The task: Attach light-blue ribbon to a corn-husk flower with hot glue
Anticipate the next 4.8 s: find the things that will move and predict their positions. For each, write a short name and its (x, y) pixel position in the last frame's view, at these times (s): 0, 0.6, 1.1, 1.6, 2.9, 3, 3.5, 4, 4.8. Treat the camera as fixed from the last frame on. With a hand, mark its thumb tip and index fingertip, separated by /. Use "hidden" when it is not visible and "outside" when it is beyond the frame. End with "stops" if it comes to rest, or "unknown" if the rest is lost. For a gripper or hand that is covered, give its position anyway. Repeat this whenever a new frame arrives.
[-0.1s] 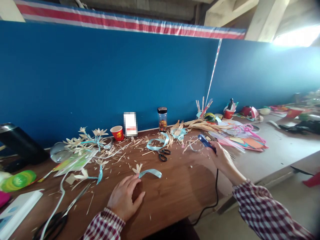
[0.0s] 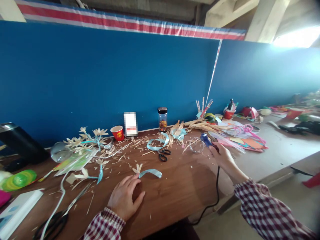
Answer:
blue hot glue gun: (207, 141) (212, 138) (158, 169) (149, 171) (149, 168) (149, 169) (148, 167) (148, 168) (150, 167)
right hand: (211, 146)/(210, 143) (215, 143)/(214, 144) (165, 173)/(166, 182) (155, 170)/(154, 182) (155, 166)/(157, 179) (154, 167)/(157, 181) (152, 166)/(156, 178) (153, 167)/(158, 178) (154, 168)/(160, 179)

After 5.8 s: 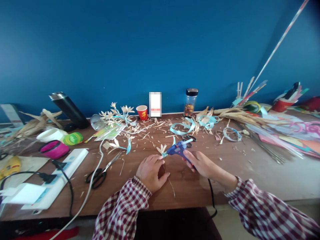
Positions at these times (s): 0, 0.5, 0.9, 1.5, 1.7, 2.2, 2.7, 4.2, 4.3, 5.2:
blue hot glue gun: (179, 150) (178, 150) (201, 144) (238, 139) stops
corn-husk flower with light-blue ribbon: (162, 151) (163, 151) (162, 151) (162, 151) (163, 151) (163, 151) (166, 147) (163, 136) (163, 136) (167, 139)
left hand: (167, 173)/(165, 163) (167, 173)/(165, 163) (167, 172)/(165, 163) (166, 171)/(165, 163) (167, 172)/(165, 163) (164, 160)/(164, 163) (161, 147)/(162, 145) (166, 143)/(166, 146) unknown
right hand: (185, 150)/(187, 162) (182, 151)/(187, 164) (208, 148)/(202, 153) (243, 146)/(244, 140) (240, 145)/(247, 141) (167, 142)/(171, 148) (169, 142)/(172, 146) (175, 134)/(175, 136) (179, 131)/(179, 134) (171, 143)/(168, 142)

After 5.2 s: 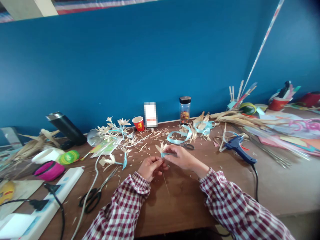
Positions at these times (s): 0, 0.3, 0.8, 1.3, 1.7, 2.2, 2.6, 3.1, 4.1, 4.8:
corn-husk flower with light-blue ribbon: (162, 151) (163, 149) (161, 156) (160, 156) (161, 156) (153, 152) (151, 150) (154, 150) (154, 151) (156, 152)
left hand: (165, 160)/(163, 161) (163, 157)/(161, 157) (161, 155)/(162, 155) (161, 156)/(161, 158) (161, 156)/(161, 158) (154, 151)/(154, 154) (153, 150)/(153, 155) (156, 151)/(155, 154) (157, 152)/(158, 151) (159, 153)/(160, 152)
right hand: (166, 155)/(163, 154) (170, 154)/(165, 155) (168, 161)/(160, 161) (169, 159)/(162, 161) (168, 160)/(161, 161) (165, 154)/(164, 157) (154, 162)/(156, 165) (154, 161)/(159, 161) (158, 159)/(160, 161) (163, 151)/(163, 156)

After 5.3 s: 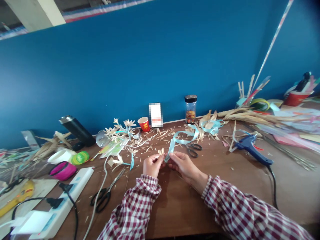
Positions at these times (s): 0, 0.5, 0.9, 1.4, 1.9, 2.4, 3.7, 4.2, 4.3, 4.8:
right hand: (169, 154)/(167, 158) (168, 157)/(169, 164) (168, 157)/(170, 165) (169, 156)/(170, 163) (168, 158)/(172, 168) (165, 168)/(161, 167) (174, 155)/(174, 159) (170, 155)/(170, 160) (169, 155)/(170, 161) (169, 155)/(169, 156)

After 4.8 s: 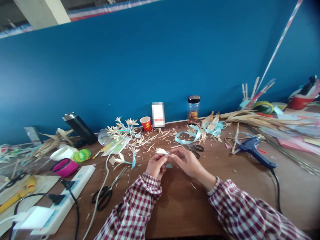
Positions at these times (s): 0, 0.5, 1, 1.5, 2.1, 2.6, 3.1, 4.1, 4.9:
corn-husk flower with light-blue ribbon: (163, 153) (174, 151) (175, 154) (174, 156) (174, 156) (174, 155) (172, 154) (174, 156) (173, 157)
left hand: (169, 154)/(167, 156) (177, 159)/(176, 160) (176, 162)/(173, 164) (177, 163)/(175, 164) (176, 166)/(175, 165) (178, 165)/(175, 166) (175, 162)/(172, 166) (176, 164)/(173, 168) (177, 165)/(173, 167)
right hand: (172, 155)/(171, 156) (174, 153)/(175, 158) (176, 153)/(180, 161) (174, 154)/(178, 160) (175, 155)/(175, 159) (175, 155)/(175, 160) (173, 157)/(174, 163) (173, 158)/(179, 164) (173, 158)/(178, 164)

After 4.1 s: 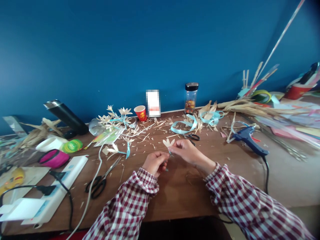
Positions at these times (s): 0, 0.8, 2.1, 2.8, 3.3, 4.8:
corn-husk flower with light-blue ribbon: (169, 145) (168, 146) (164, 143) (159, 143) (154, 145) (154, 146)
left hand: (171, 154)/(168, 157) (172, 154)/(168, 156) (166, 148)/(165, 147) (164, 147)/(163, 147) (162, 145)/(160, 146) (158, 145)/(158, 147)
right hand: (168, 148)/(175, 153) (168, 148)/(173, 153) (166, 150)/(168, 145) (166, 152)/(165, 152) (167, 144)/(166, 145) (161, 158)/(165, 167)

